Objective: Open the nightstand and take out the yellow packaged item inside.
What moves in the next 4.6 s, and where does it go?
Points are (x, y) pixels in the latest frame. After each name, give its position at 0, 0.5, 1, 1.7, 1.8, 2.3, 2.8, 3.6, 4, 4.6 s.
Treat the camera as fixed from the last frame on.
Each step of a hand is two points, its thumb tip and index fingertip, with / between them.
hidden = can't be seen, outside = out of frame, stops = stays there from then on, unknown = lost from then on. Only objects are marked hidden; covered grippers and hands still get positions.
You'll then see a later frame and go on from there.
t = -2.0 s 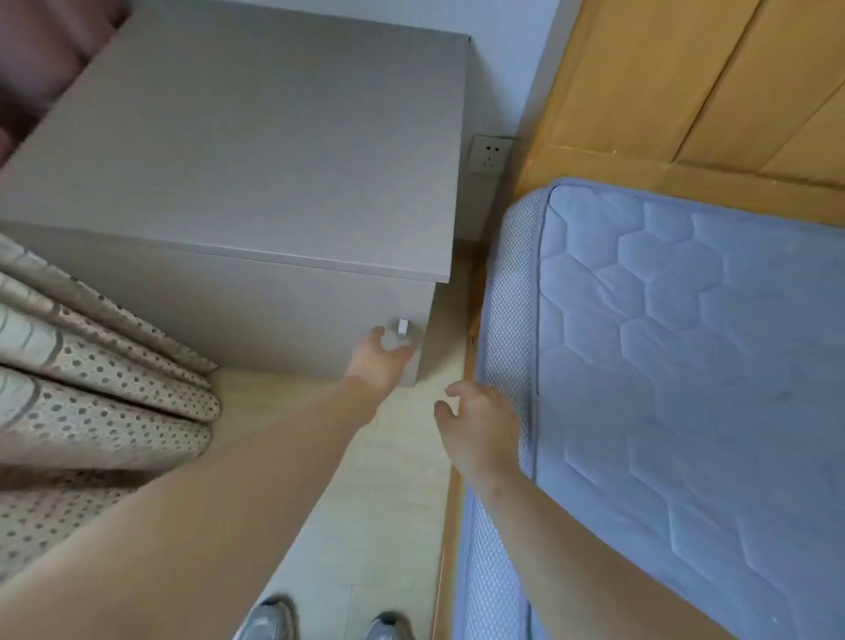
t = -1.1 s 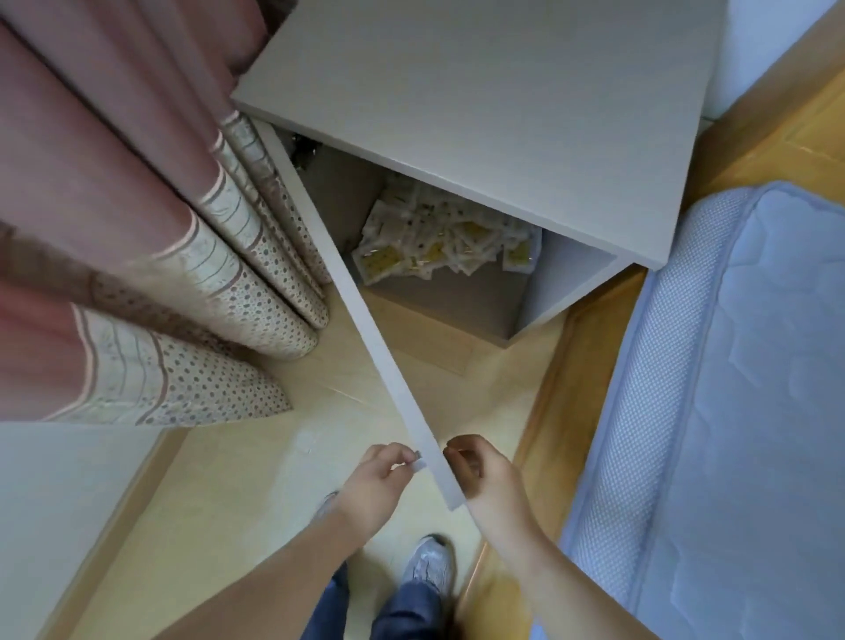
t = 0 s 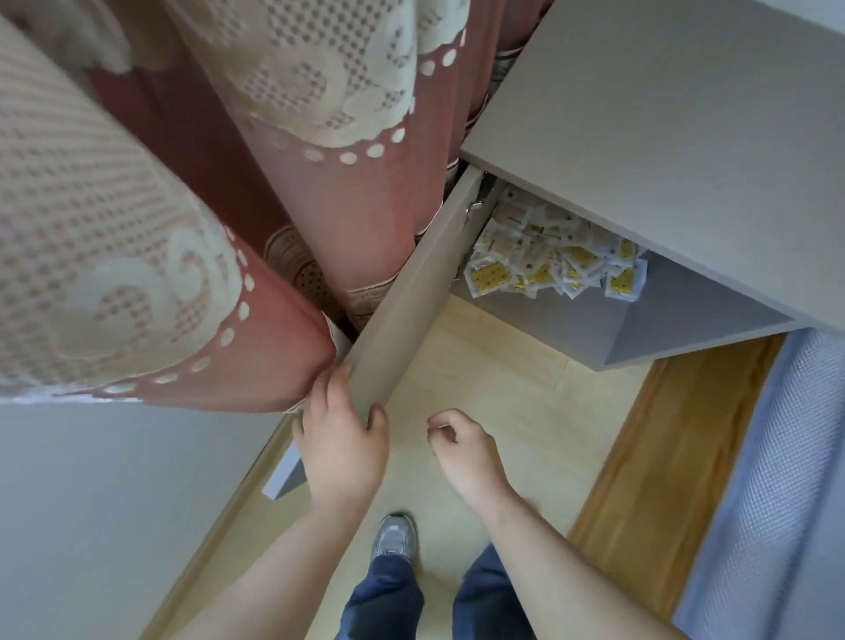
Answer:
gray nightstand door: (393, 333) (360, 247) stops
bunch of yellow and white packets: hidden hidden (513, 270) (515, 271) (518, 280) (522, 314) (517, 315) (515, 322) (510, 317) (504, 321)
left hand: (370, 405)/(343, 366) (506, 334)/(506, 314) (498, 301)/(505, 268) (519, 294)/(514, 259) (522, 302)/(517, 270) (490, 321)/(512, 309) (500, 319)/(515, 308) (513, 311)/(516, 304) (494, 306)/(499, 303) (500, 296)/(501, 306)
right hand: (435, 427)/(420, 424) (537, 367)/(525, 362) (532, 305)/(539, 283) (512, 287)/(532, 258) (516, 297)/(537, 269) (545, 357)/(541, 323) (531, 329)/(540, 290) (524, 319)/(523, 307) (530, 303)/(531, 305) (511, 301)/(513, 300)

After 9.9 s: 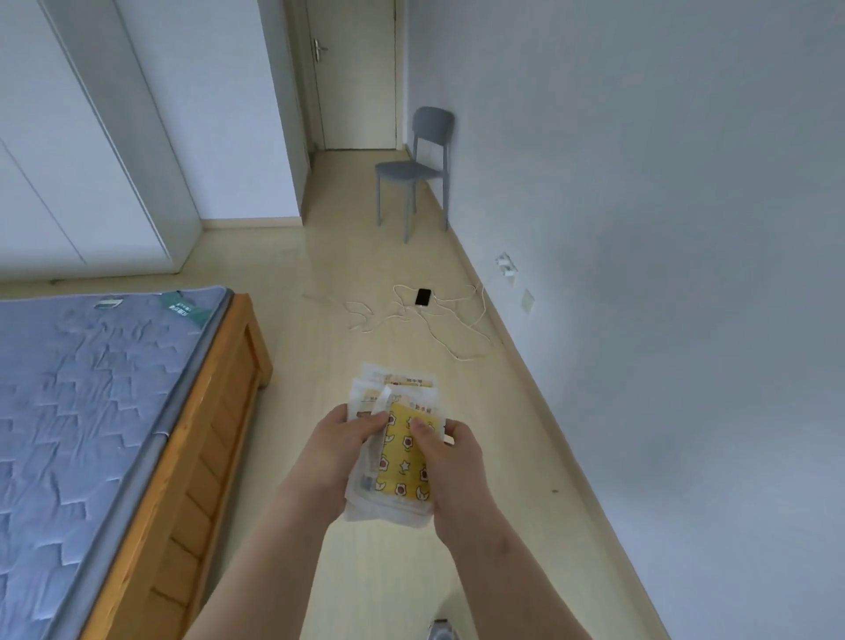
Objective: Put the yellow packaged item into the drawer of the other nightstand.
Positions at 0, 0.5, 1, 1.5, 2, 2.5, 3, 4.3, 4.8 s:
bunch of yellow and white packets: (395, 449) (350, 279) (284, 191) (250, 145) (172, 129) (82, 129) outside outside outside
left hand: (383, 423)/(391, 423) (343, 265)/(344, 270) (278, 181)/(279, 184) (244, 139)/(244, 138) (165, 123)/(164, 125) (72, 124)/(72, 127) outside outside outside
right hand: (408, 423)/(416, 423) (357, 260)/(362, 265) (287, 178)/(292, 184) (251, 135)/(254, 139) (171, 120)/(175, 122) (79, 121)/(81, 125) outside outside outside

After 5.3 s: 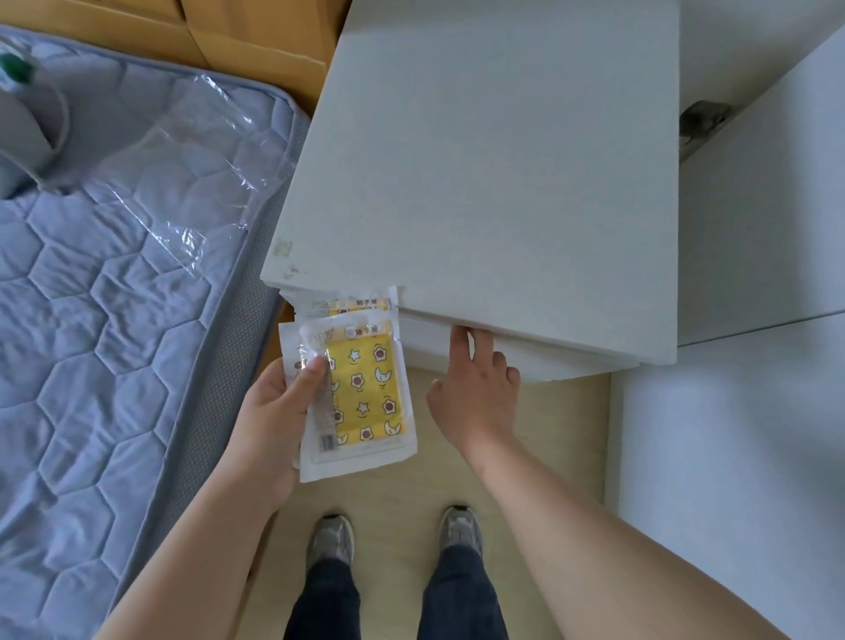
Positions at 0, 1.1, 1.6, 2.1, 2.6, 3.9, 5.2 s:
bunch of yellow and white packets: (354, 389) (405, 459) (398, 458) (385, 462) (405, 469) (382, 472) (380, 472)
white nightstand drawer: (449, 346) (423, 459) stops
left hand: (322, 356)/(339, 348) (396, 426)/(390, 413) (371, 435)/(384, 423) (362, 442)/(370, 426) (360, 452)/(362, 416) (377, 466)/(391, 407) (394, 474)/(388, 417)
right hand: (452, 374)/(457, 318) (398, 432)/(416, 407) (406, 436)/(413, 423) (398, 442)/(406, 429) (424, 448)/(426, 438) (412, 466)/(415, 455) (408, 473)/(412, 467)

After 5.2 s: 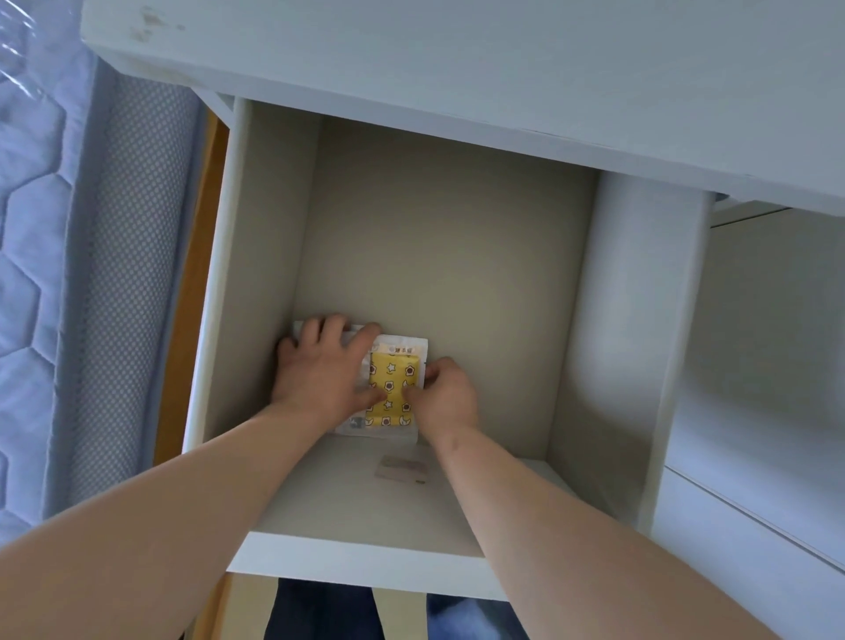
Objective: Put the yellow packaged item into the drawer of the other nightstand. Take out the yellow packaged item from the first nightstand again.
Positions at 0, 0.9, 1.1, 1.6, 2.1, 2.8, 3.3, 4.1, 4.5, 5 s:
left hand: (391, 386)/(379, 317) (408, 406)/(389, 326) (472, 458)/(443, 364) unknown
right hand: (409, 384)/(414, 377) (482, 405)/(493, 390) (578, 484)/(580, 463) outside unknown

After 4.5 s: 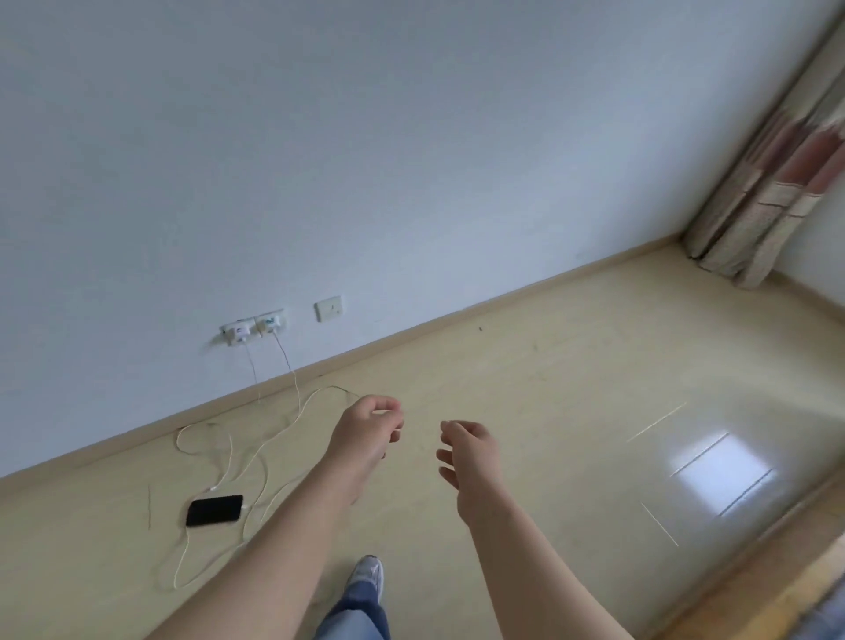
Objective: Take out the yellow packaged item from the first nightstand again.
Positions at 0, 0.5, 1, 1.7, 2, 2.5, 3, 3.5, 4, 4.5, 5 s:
left hand: (400, 414)/(406, 410) (533, 264)/(540, 261) (660, 199)/(666, 195) (819, 176)/(827, 174) outside outside outside outside outside outside unknown
right hand: (442, 430)/(442, 433) (557, 283)/(558, 282) (681, 217)/(681, 216) (831, 191)/(832, 189) outside outside outside outside outside outside unknown

